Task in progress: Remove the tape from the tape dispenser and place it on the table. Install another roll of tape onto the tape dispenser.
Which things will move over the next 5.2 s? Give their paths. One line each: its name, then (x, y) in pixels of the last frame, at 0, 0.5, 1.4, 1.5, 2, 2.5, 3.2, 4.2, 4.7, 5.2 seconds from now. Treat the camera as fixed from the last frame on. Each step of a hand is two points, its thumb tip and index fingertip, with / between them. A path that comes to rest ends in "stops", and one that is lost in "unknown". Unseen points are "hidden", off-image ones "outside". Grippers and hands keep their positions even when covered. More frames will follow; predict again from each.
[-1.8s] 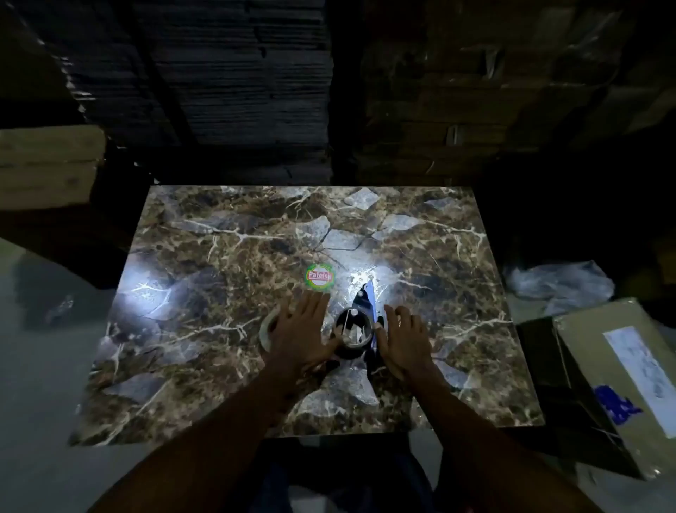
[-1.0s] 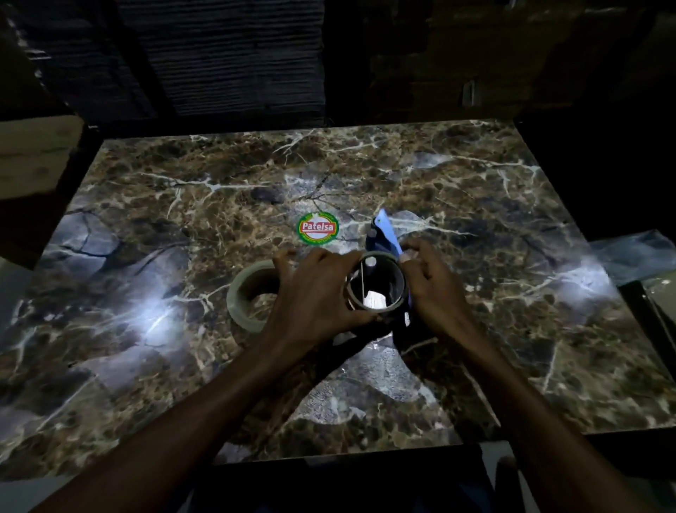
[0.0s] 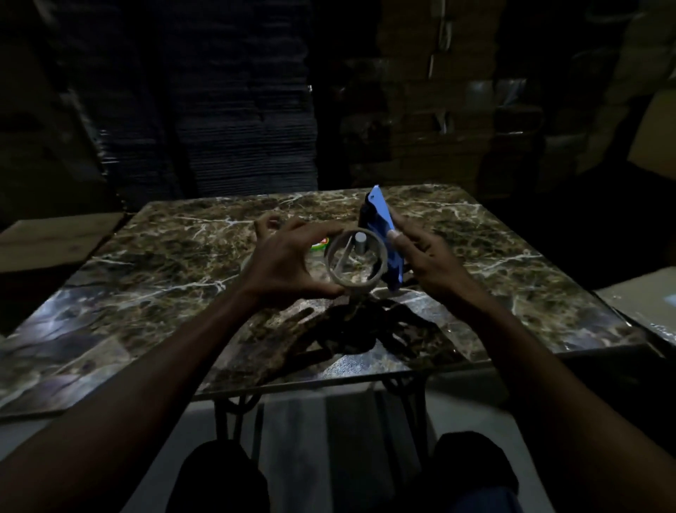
blue tape dispenser: (377, 241) (375, 250) (382, 238) (383, 238) (385, 236) (375, 240) (358, 245) (357, 256) (356, 258) (366, 260)
nearly empty tape roll: (356, 258) (346, 264) (350, 250) (351, 248) (352, 240) (323, 224) (221, 239) (197, 299) (199, 300) (203, 302)
left hand: (349, 291)/(346, 227) (322, 285)/(352, 228) (334, 281)/(347, 214) (335, 277)/(346, 209) (338, 269)/(339, 201) (319, 248)/(306, 189) (238, 256)/(218, 219) (213, 309)/(198, 287) (212, 311)/(199, 288) (221, 274)/(203, 277)
right hand: (392, 235)/(384, 207) (393, 244)/(385, 213) (396, 237)/(392, 208) (396, 235)/(396, 207) (395, 234)/(399, 205) (397, 231)/(398, 204) (380, 231)/(382, 208) (375, 242)/(372, 234) (373, 243)/(372, 237) (382, 248)/(381, 241)

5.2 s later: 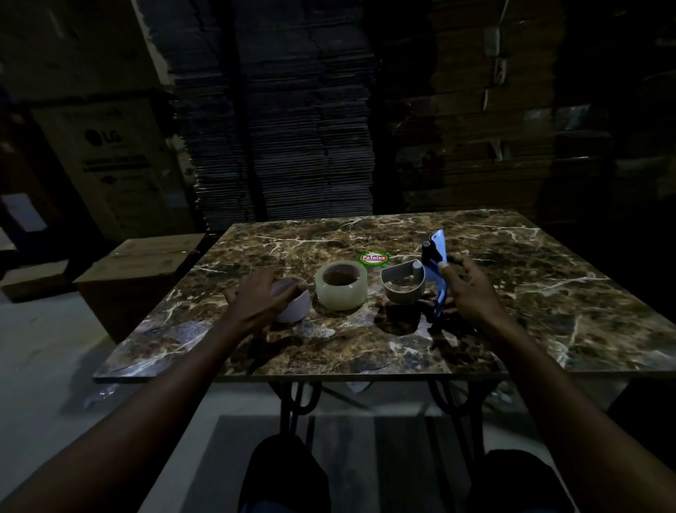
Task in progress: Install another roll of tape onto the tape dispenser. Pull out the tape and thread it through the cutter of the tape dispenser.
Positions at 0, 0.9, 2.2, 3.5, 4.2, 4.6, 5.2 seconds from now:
blue tape dispenser: (426, 273) (428, 269) (426, 271) (430, 261) stops
full clear tape roll: (341, 285) (342, 283) (343, 273) (398, 261) (397, 268) (404, 278) (403, 279)
left hand: (303, 279)/(283, 284) (362, 281)/(320, 258) (366, 281)/(334, 255) (418, 287)/(376, 239) (421, 296)/(371, 246) (370, 242)/(374, 234) (372, 257)/(387, 245)
right hand: (441, 262)/(439, 257) (444, 256)/(445, 255) (439, 259)/(446, 256) (436, 257)/(441, 245) (435, 253)/(439, 235) stops

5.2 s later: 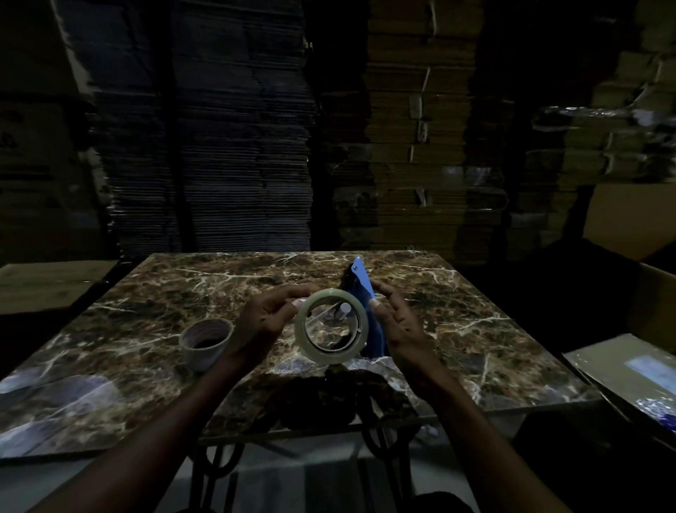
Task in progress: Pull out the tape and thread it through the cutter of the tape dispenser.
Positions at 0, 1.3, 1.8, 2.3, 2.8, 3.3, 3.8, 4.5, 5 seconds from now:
blue tape dispenser: (361, 306) (353, 321) (347, 335) (342, 349) (324, 338) (320, 332) (327, 330) (333, 329) (337, 320)
full clear tape roll: (332, 326) (324, 340) (317, 361) (317, 385) (313, 387) (314, 381) (323, 379) (331, 373) (332, 360)
left hand: (301, 302)/(317, 290) (279, 300)/(297, 298) (272, 290)/(290, 282) (275, 285)/(293, 277) (282, 275)/(296, 271) (279, 273)/(296, 262) (308, 276)/(313, 279) (316, 295)/(328, 302) (325, 269)/(326, 287)
right hand: (372, 301)/(367, 282) (364, 316)/(357, 294) (358, 328)/(347, 305) (353, 341)/(339, 320) (342, 340)/(327, 315) (332, 336)/(318, 302) (333, 333)/(318, 301) (332, 335)/(348, 296) (335, 321)/(352, 290)

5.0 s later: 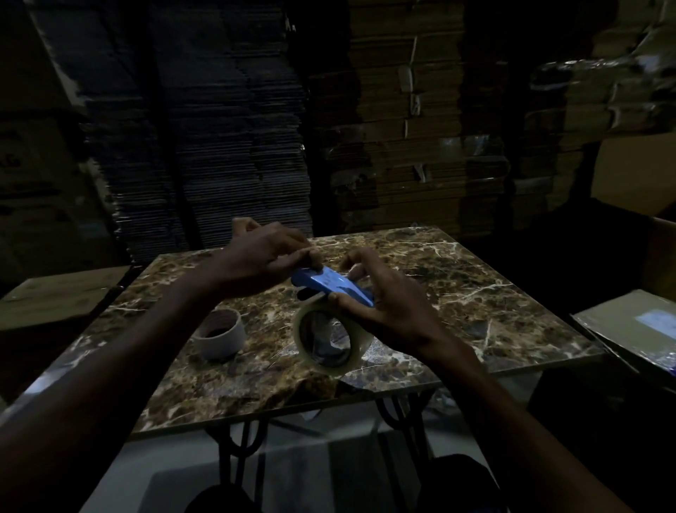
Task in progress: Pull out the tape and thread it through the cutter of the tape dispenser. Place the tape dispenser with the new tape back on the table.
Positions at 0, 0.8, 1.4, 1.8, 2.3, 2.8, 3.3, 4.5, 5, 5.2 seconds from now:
blue tape dispenser: (333, 296) (343, 276) (365, 274) (364, 273) (363, 271) (362, 269) (360, 273) (356, 278) (354, 288) (353, 295)
full clear tape roll: (331, 334) (329, 309) (338, 291) (339, 291) (341, 290) (343, 289) (342, 290) (343, 297) (342, 307) (341, 314)
left hand: (316, 249)/(321, 267) (298, 236)/(305, 227) (309, 276)/(315, 266) unknown
right hand: (330, 297)/(345, 266) (357, 269)/(365, 262) (378, 264)/(379, 263) unknown

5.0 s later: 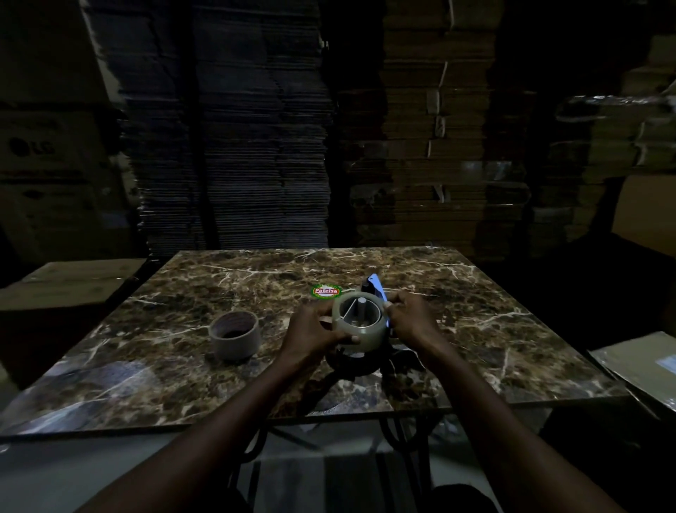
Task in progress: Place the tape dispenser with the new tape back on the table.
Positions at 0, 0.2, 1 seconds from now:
left hand: (357, 343)/(354, 307) (356, 347)/(354, 312) (350, 318)/(340, 322)
right hand: (381, 303)/(379, 314) (381, 308)/(380, 322) (390, 308)/(397, 329)

